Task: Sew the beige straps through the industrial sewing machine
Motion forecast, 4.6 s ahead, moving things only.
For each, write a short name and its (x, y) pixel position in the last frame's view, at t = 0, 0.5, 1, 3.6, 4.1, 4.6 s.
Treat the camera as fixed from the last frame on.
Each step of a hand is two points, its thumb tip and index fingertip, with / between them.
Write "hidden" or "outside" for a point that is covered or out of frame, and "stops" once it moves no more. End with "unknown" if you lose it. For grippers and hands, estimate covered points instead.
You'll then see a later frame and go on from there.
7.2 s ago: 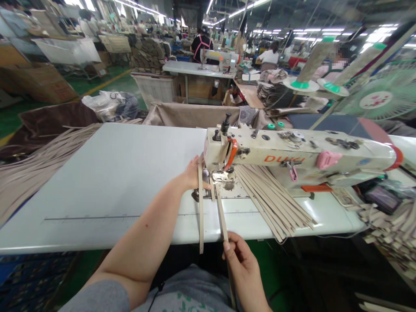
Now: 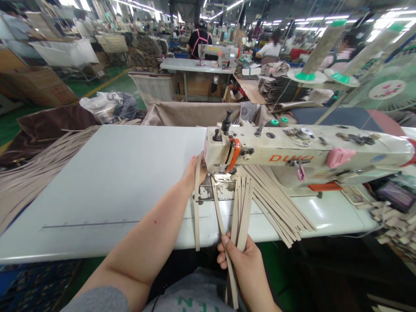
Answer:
bunch of beige straps: (241, 224) (241, 226) (240, 240) (239, 228) (239, 229) (238, 240)
right hand: (221, 231)/(225, 237) (224, 234)/(225, 240) (234, 251)/(225, 250) (223, 238)/(224, 241) (224, 241)/(224, 244) (229, 253)/(222, 253)

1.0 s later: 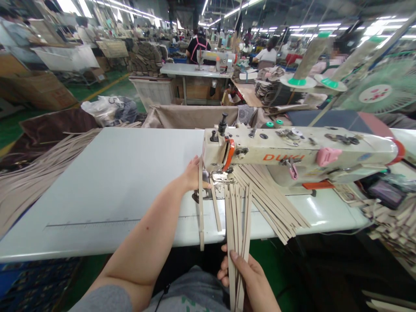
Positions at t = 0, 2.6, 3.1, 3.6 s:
bunch of beige straps: (237, 236) (236, 224) (236, 226) (235, 236)
left hand: (208, 187)/(209, 163) (207, 166)/(211, 157) (208, 182)/(207, 158) (207, 186)/(208, 161)
right hand: (231, 246)/(223, 246) (220, 233)/(222, 238) (222, 236)/(222, 241) (227, 248)/(220, 250)

